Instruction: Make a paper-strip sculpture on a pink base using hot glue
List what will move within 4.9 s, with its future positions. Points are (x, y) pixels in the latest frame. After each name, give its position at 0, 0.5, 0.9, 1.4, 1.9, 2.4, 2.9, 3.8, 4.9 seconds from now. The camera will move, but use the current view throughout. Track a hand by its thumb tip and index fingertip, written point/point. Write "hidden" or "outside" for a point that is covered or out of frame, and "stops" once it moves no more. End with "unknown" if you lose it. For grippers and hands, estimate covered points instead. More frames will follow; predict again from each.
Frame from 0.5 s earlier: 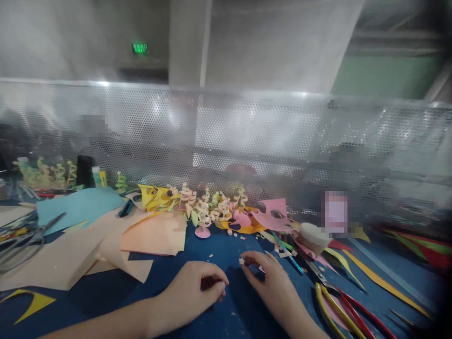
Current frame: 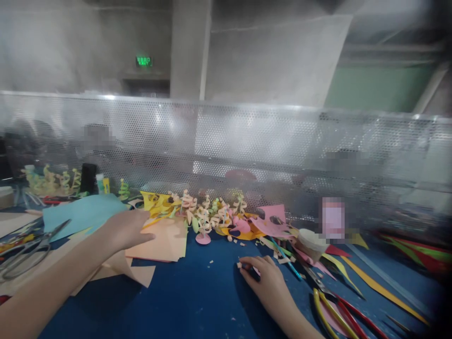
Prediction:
large peach paper sheet: (60, 264) (103, 275) (215, 287) (208, 309) (202, 310) (198, 314) (176, 308) hidden (95, 294)
small peach paper sheet: (105, 272) (105, 272) (105, 272) (105, 272) (105, 272) (105, 272) (105, 272) (184, 216) (225, 281)
left hand: (156, 234)/(153, 227) (148, 223)/(155, 221) (202, 285)/(208, 268) (202, 253)/(209, 264) (209, 279)/(209, 262) (152, 222)/(145, 224) (117, 229)/(115, 226) (162, 190)/(174, 196) (208, 271)/(226, 262)
right hand: (242, 267)/(238, 263) (241, 265)/(240, 255) (237, 277)/(231, 266) (231, 287)/(222, 265) (231, 285)/(222, 268) (225, 288)/(219, 275) (219, 267)/(214, 260) unknown

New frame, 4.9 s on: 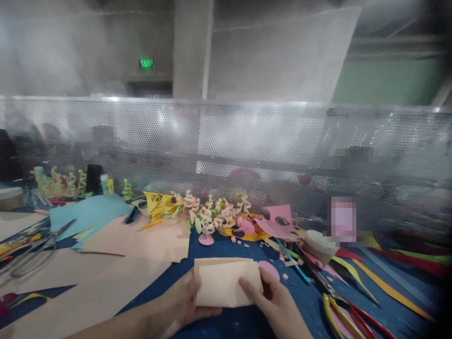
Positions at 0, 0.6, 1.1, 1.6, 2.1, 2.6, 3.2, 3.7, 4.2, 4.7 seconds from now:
left hand: (207, 273)/(227, 264) (216, 285)/(221, 266) (215, 282)/(223, 272) (223, 287)/(226, 279) (227, 298)/(228, 293) (224, 300)/(227, 294) (224, 303)/(229, 293) (227, 309)/(228, 296) (227, 303)/(228, 295) (227, 300)/(228, 293)
right hand: (241, 278)/(238, 273) (246, 273)/(253, 266) (250, 273)/(247, 280) (253, 274)/(249, 279) (253, 274)/(255, 287) (248, 278)/(239, 274) (248, 278)/(240, 274) (248, 278)/(241, 273) (248, 277)/(241, 272) (253, 275)/(242, 273)

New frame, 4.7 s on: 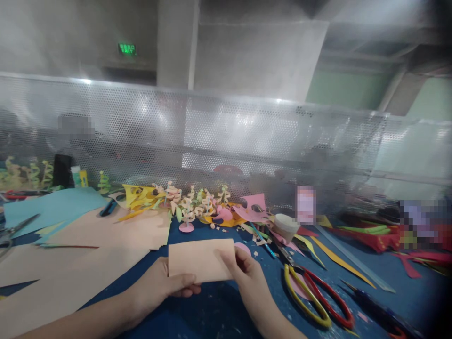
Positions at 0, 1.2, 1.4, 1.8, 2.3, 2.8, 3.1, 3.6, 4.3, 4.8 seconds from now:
small peach paper sheet: (201, 261) (198, 250) (207, 242) (219, 230) (252, 290) (252, 286) (269, 278) (270, 308) (260, 302) (231, 265)
scissors with red and yellow handles: (304, 282) (304, 282) (304, 282) (304, 282) (304, 282) (304, 282) (304, 282) (304, 282) (298, 277) (321, 266)
left hand: (200, 274)/(202, 270) (198, 266)/(202, 263) (200, 263)/(201, 267) (199, 264)/(198, 266) (246, 284)/(244, 291) (248, 271)/(246, 276) (241, 260)/(223, 238) (260, 299)/(237, 242) (254, 295)/(249, 265) (227, 254)/(225, 232)
right hand: (224, 250)/(217, 251) (218, 250)/(217, 277) (225, 241)/(223, 266) (241, 228)/(236, 249) (257, 268)/(271, 286) (263, 300)/(258, 284) (288, 255)/(277, 252) (277, 274)/(268, 267) (302, 285)/(320, 289) (307, 255)/(314, 280)

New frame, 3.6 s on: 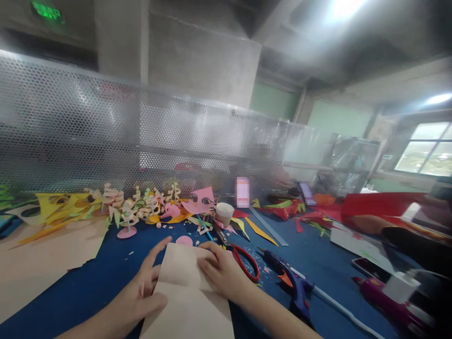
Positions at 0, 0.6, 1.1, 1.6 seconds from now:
small peach paper sheet: (189, 294) (181, 292) (161, 265) (145, 241)
scissors with red and yellow handles: (239, 257) (230, 256) (241, 243) (230, 270)
left hand: (173, 290)/(170, 240) (173, 287)/(180, 259) (154, 255)/(161, 232) (137, 232)/(147, 209)
right hand: (201, 260)/(196, 256) (227, 262)/(239, 262) (224, 237)/(231, 256) (214, 259)/(224, 291)

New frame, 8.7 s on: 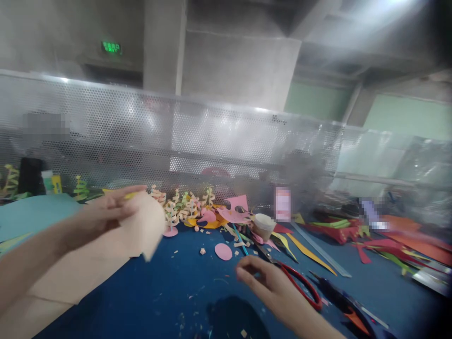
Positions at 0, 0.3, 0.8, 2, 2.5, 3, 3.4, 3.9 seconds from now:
small peach paper sheet: (143, 224) (203, 297) (206, 315) (198, 332) (194, 331) stops
left hand: (142, 207)/(145, 190) (193, 303)/(192, 258) (205, 324)/(214, 318) (208, 321)/(214, 321) (205, 309)/(211, 326) (203, 307)/(209, 324) (205, 306)/(209, 325) (206, 306)/(209, 330)
right hand: (240, 267)/(238, 275) (222, 290)/(215, 293) (220, 301)/(223, 299) (218, 304)/(220, 319) (215, 314)/(217, 326) (217, 315)/(217, 326) (215, 316)/(217, 325) (214, 323)/(221, 327)

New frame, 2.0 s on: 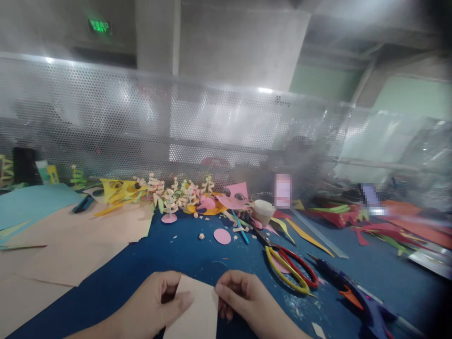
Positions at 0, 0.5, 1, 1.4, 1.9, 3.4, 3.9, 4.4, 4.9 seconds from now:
small peach paper sheet: (194, 311) (190, 310) (191, 309) (191, 309) (190, 310) (175, 303) (166, 302) (168, 300) (172, 300)
left hand: (203, 301)/(211, 300) (201, 290)/(207, 306) (199, 288)/(206, 303) (201, 287)/(206, 305) (202, 287)/(205, 308) (192, 268)/(192, 269) (184, 262)/(184, 266) (185, 255)/(183, 260) (185, 257)/(184, 262)
right hand: (214, 285)/(216, 299) (211, 294)/(214, 305) (213, 295)/(214, 305) (211, 296)/(214, 304) (210, 302)/(218, 306) (191, 278)/(197, 273) (181, 270)/(188, 268) (183, 256)/(186, 264) (184, 265)/(189, 264)

